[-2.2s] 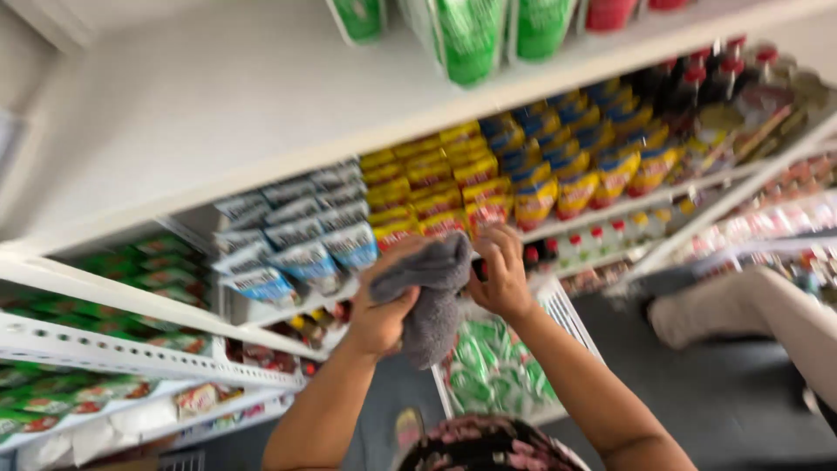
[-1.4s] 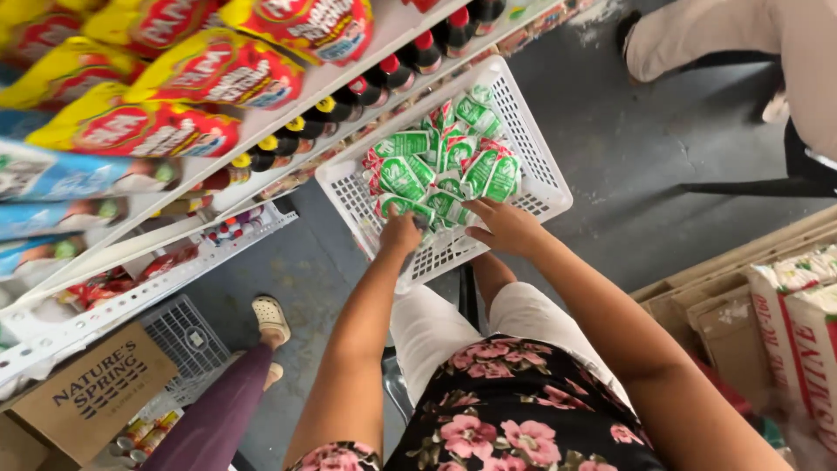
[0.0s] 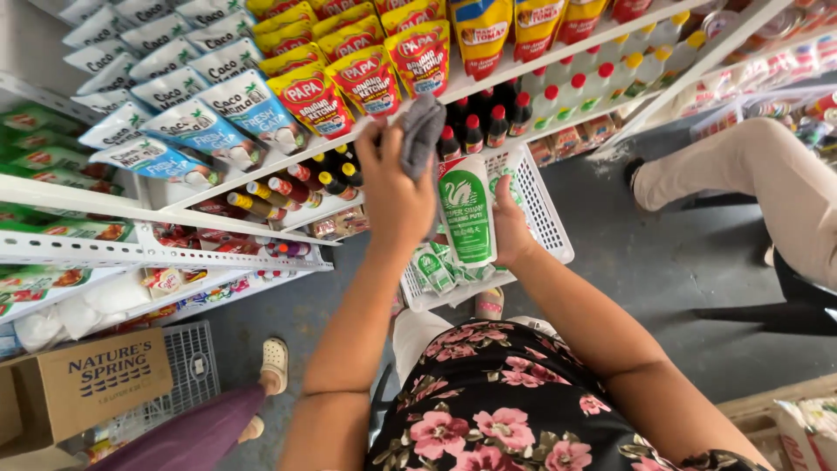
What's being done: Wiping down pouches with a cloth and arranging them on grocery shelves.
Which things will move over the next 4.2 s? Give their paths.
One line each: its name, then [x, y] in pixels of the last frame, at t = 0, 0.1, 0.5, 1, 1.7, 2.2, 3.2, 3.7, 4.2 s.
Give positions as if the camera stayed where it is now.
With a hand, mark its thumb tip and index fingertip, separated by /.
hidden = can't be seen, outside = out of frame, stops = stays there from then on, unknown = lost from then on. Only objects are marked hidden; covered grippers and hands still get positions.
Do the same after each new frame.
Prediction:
gray cloth: [420, 131] [462, 159] [478, 227] [431, 264] [458, 216] [418, 199] [252, 172] outside hidden
green and white vinegar pouch: [466, 209] [469, 227] [458, 188] [459, 194] [456, 176] [437, 163] [335, 160] outside hidden
left hand: [435, 159]/[414, 126] [454, 177]/[437, 141] [472, 253]/[472, 210] [438, 276]/[438, 250] [447, 236]/[449, 193] [430, 214]/[402, 182] [281, 180]/[206, 123] unknown
right hand: [511, 176]/[444, 186] [505, 169]/[438, 181] [512, 160]/[434, 162] [465, 177]/[440, 173] [484, 152]/[441, 150] [473, 171]/[427, 146] [343, 97]/[334, 102] outside outside

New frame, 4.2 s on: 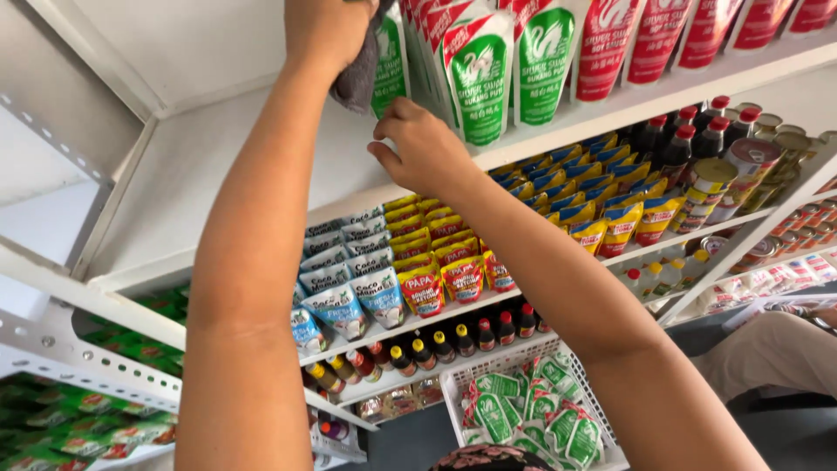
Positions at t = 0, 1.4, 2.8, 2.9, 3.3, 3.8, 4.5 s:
gray cloth: hidden [310, 72] [503, 443] [505, 438] [532, 430] [513, 364] [564, 386]
green and white vinegar pouch: hidden hidden [537, 415] [537, 415] [522, 394] [542, 365] [545, 342]
right hand: [375, 149]/[380, 140] [396, 160]/[402, 141] [567, 438]/[570, 433] [568, 432]/[570, 428] [564, 402]/[560, 407] [554, 345]/[528, 353] [571, 315]/[535, 315]

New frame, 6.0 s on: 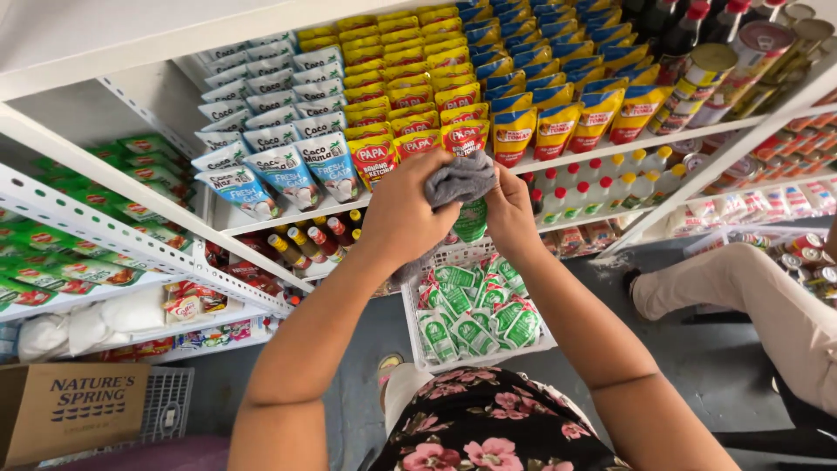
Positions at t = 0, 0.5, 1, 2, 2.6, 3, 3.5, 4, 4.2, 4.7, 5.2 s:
gray cloth: [458, 183] [360, 29] outside outside outside [420, 179] [469, 269] [484, 304] [502, 287] [492, 277] [487, 313]
green and white vinegar pouch: [468, 209] [396, 56] outside outside outside outside hidden hidden hidden hidden hidden
right hand: [490, 171]/[465, 169] [411, 105]/[421, 78] outside outside [328, 4]/outside [451, 189]/[443, 150] [486, 258]/[483, 249] [507, 283]/[498, 281] [527, 289]/[501, 285] [541, 283]/[494, 277] [501, 295]/[488, 300]

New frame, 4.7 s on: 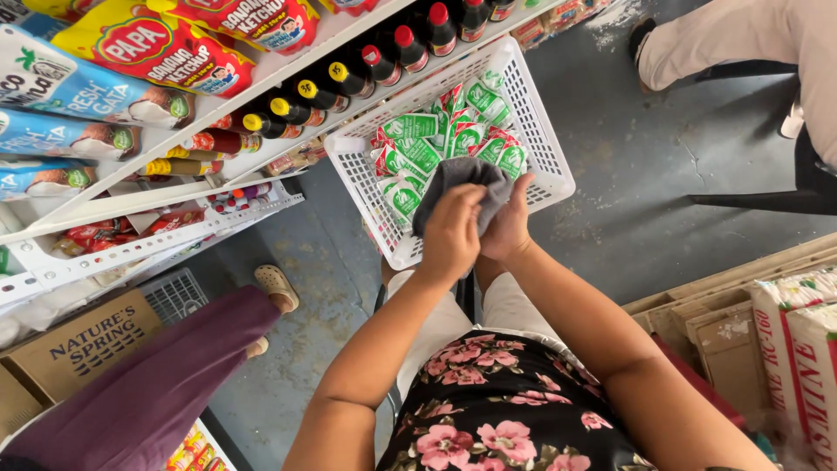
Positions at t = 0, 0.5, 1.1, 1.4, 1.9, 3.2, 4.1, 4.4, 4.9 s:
gray cloth: [464, 190] [464, 220] [469, 215] [463, 222] [461, 197] [496, 207] [447, 226] [456, 276] [350, 290]
green and white vinegar pouch: hidden hidden hidden hidden hidden [503, 165] [456, 228] [460, 195] [538, 262]
left hand: [481, 211]/[487, 193] [468, 208]/[450, 197] [476, 229]/[459, 193] [469, 234]/[457, 196] [465, 193]/[456, 183] [501, 219]/[493, 197] [447, 262]/[470, 243] [451, 308]/[466, 295] [361, 299]/[341, 274]
right hand: [532, 174]/[468, 175] [480, 188]/[464, 195] [475, 197]/[499, 185] [458, 233]/[468, 187] [460, 204]/[469, 191] [542, 161]/[507, 173] [499, 163]/[430, 143] [526, 181]/[445, 127] [567, 202]/[545, 260]

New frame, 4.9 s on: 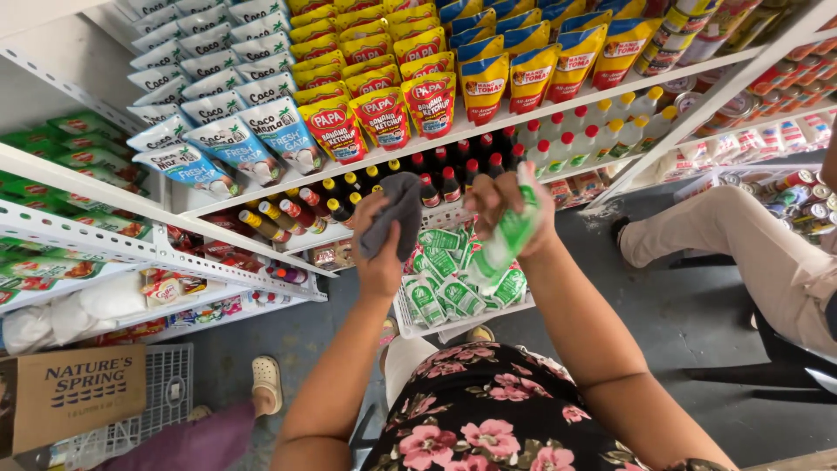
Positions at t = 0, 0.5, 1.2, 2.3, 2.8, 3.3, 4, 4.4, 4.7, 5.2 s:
gray cloth: [394, 216] [496, 217] [340, 203] outside outside outside [442, 257] [453, 260] [463, 263] [481, 269]
green and white vinegar pouch: [510, 233] [519, 190] [416, 151] outside outside outside hidden hidden hidden hidden
green and white vinegar pouch: hidden hidden hidden hidden hidden hidden hidden [487, 256] [487, 257] [525, 193]
left hand: [399, 224]/[391, 204] [490, 251]/[506, 222] [329, 220]/[338, 192] outside unknown
right hand: [519, 168]/[509, 203] [509, 146]/[489, 161] [447, 89]/[437, 114] outside outside outside [505, 250]/[510, 249] [502, 268]/[504, 267] [509, 266]/[509, 267] [531, 231]/[508, 244]

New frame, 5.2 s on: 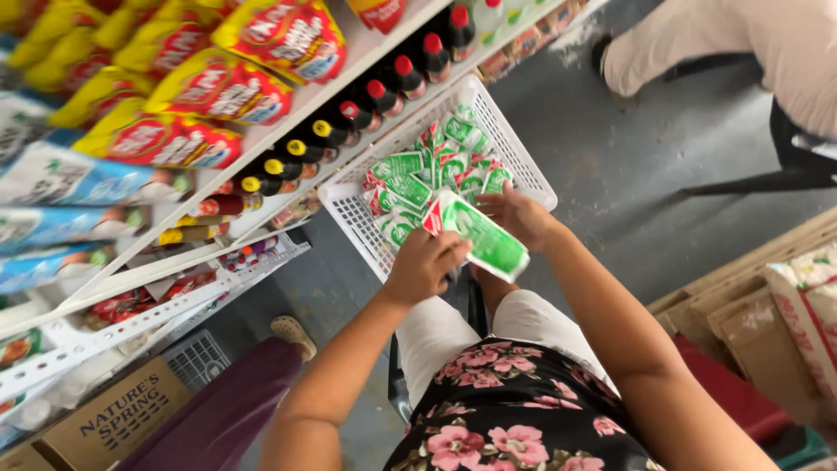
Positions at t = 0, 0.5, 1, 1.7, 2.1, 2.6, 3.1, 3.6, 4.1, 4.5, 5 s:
gray cloth: [451, 272] [326, 269] [390, 263] [300, 363] [445, 322] [299, 414] hidden hidden hidden hidden [344, 255]
green and white vinegar pouch: [479, 235] [421, 301] [371, 301] [461, 394] [464, 244] [281, 304] hidden hidden hidden hidden hidden
left hand: [450, 263]/[468, 244] [340, 284]/[326, 254] [401, 300]/[410, 267] [317, 382]/[293, 355] [436, 352]/[462, 338] [292, 418]/[278, 403] unknown
right hand: [505, 184]/[479, 199] [441, 195]/[393, 214] [462, 173]/[359, 191] [455, 221]/[451, 276] [437, 156]/[428, 170] [351, 176]/[307, 179] unknown

